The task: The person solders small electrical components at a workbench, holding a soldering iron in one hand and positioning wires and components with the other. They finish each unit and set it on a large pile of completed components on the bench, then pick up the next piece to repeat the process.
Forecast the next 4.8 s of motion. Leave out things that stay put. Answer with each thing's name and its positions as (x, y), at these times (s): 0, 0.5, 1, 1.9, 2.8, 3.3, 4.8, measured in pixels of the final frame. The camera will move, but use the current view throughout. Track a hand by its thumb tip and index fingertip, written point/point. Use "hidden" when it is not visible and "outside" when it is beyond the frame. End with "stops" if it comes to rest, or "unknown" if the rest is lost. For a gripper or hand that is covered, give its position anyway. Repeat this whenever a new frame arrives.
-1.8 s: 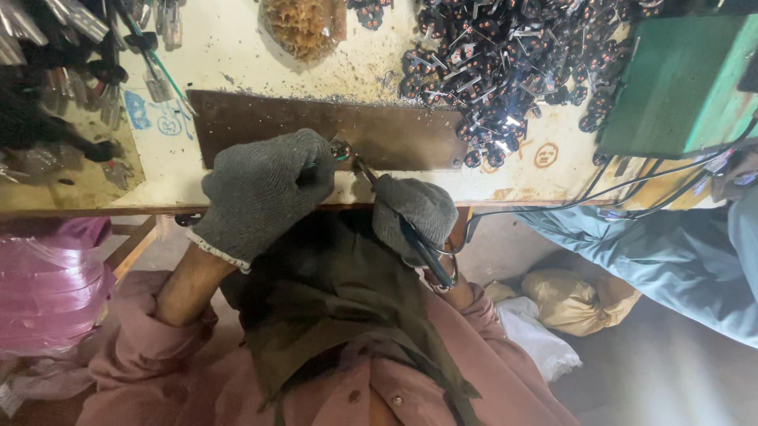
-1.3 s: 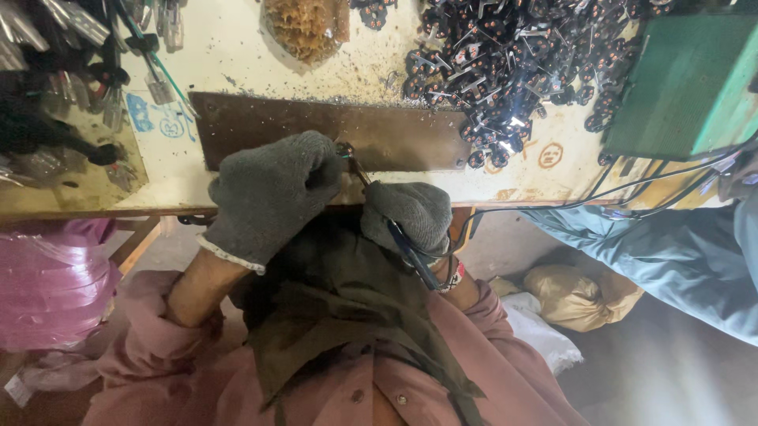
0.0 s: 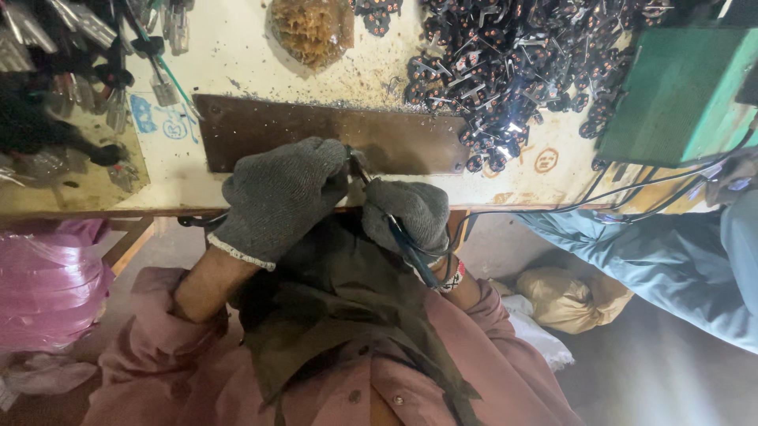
soldering iron: (396, 227) (458, 193) (418, 203) (407, 208) (422, 201) (416, 204) (429, 202)
left hand: (343, 178)/(337, 166) (334, 165)/(329, 166) (336, 176)/(324, 175) (340, 156)/(319, 163) (333, 195)/(332, 187) (337, 190)/(341, 185) (360, 186)/(362, 184)
right hand: (363, 203)/(376, 194) (442, 190)/(422, 168) (398, 200)/(402, 179) (354, 191)/(363, 176) (370, 189)/(376, 171) (359, 184)/(384, 164) (377, 180)/(408, 161)

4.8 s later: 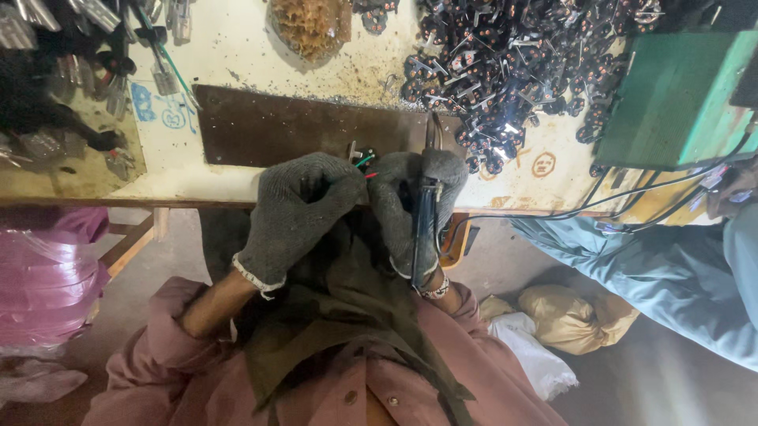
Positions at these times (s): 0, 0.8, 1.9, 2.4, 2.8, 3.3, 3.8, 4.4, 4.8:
soldering iron: (426, 204) (414, 202) (391, 199) (394, 196) (395, 197) (402, 196) (398, 227) stops
black cable with red and green wires: hidden hidden (353, 181) (346, 160) (348, 159) (348, 155) hidden hidden hidden
left hand: (356, 183)/(359, 182) (261, 3)/(257, 15) (342, 181)/(339, 170) (337, 164)/(332, 161) (342, 161)/(334, 156) (339, 155)/(329, 157) (340, 162)/(328, 162) (342, 166)/(329, 169) (343, 167)/(331, 168)
right hand: (374, 181)/(405, 162) (378, 175)/(379, 163) (360, 176)/(375, 153) (348, 174)/(359, 145) (344, 173)/(370, 150) (370, 170)/(375, 155) (369, 221)/(377, 201) (360, 217)/(375, 198) (368, 215)/(381, 197)

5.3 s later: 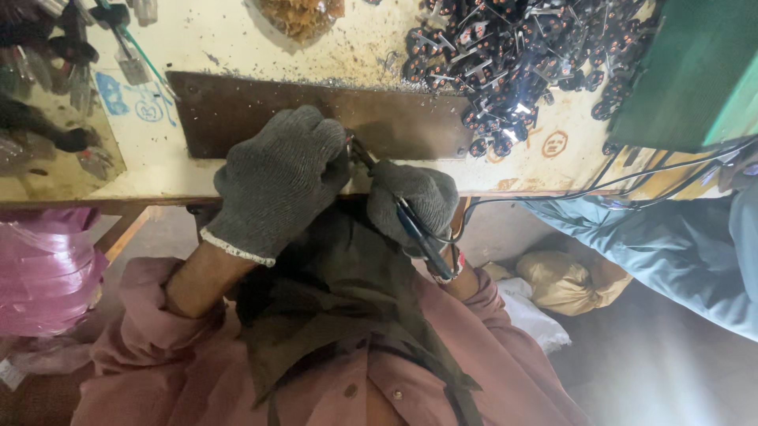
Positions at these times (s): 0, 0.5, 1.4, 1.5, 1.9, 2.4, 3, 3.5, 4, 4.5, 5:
soldering iron: (403, 211) (403, 208) (429, 186) (448, 172) (457, 167) (417, 177) (448, 184) (433, 185) (447, 173) (446, 174) (467, 193)
black round switch disc: (349, 140) (348, 137) (312, 143) (315, 140) (314, 139) (313, 139) (312, 138) (356, 146) (357, 192) hidden hidden
left hand: (342, 159)/(333, 150) (338, 155)/(326, 153) (295, 146)/(290, 157) (297, 146)/(293, 155) (300, 144)/(296, 152) (297, 140)/(294, 152) (293, 144)/(288, 153) (341, 154)/(338, 154) (286, 199)/(283, 170) outside (239, 238)/(253, 204)
right hand: (372, 193)/(382, 182) (369, 191)/(381, 177) (412, 164)/(421, 151) (425, 118)/(440, 107) (435, 137)/(452, 102) (394, 155)/(402, 125) (414, 144)/(426, 129) (405, 170)/(405, 163) (421, 138)/(451, 131) (412, 136)/(428, 123) (431, 152)/(463, 136)

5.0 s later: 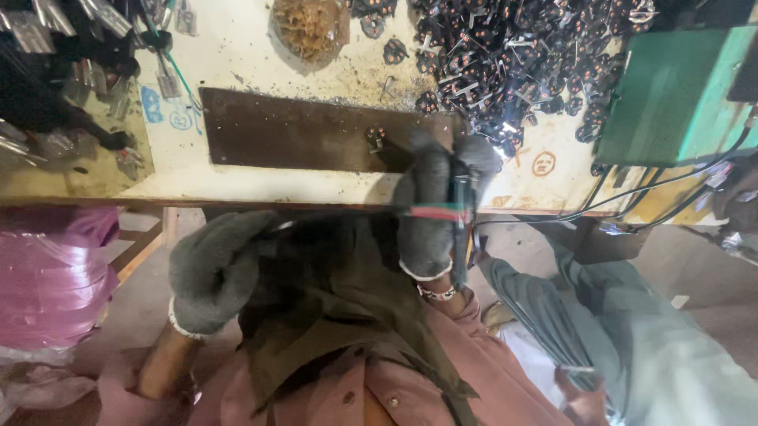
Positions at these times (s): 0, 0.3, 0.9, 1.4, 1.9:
soldering iron: (461, 207) (435, 216) (416, 214) stops
black cable with red and green wires: (355, 215) (324, 209) (343, 198) (344, 207) (344, 193)
left hand: (247, 244)/(262, 210) (292, 249)/(303, 204) (325, 210)/(328, 195) (325, 224)/(326, 207) (339, 219)/(341, 205)
right hand: (427, 170)/(456, 155) (385, 180)/(401, 154) (361, 205)/(396, 169) (366, 223)/(385, 191) (356, 204)/(354, 191)

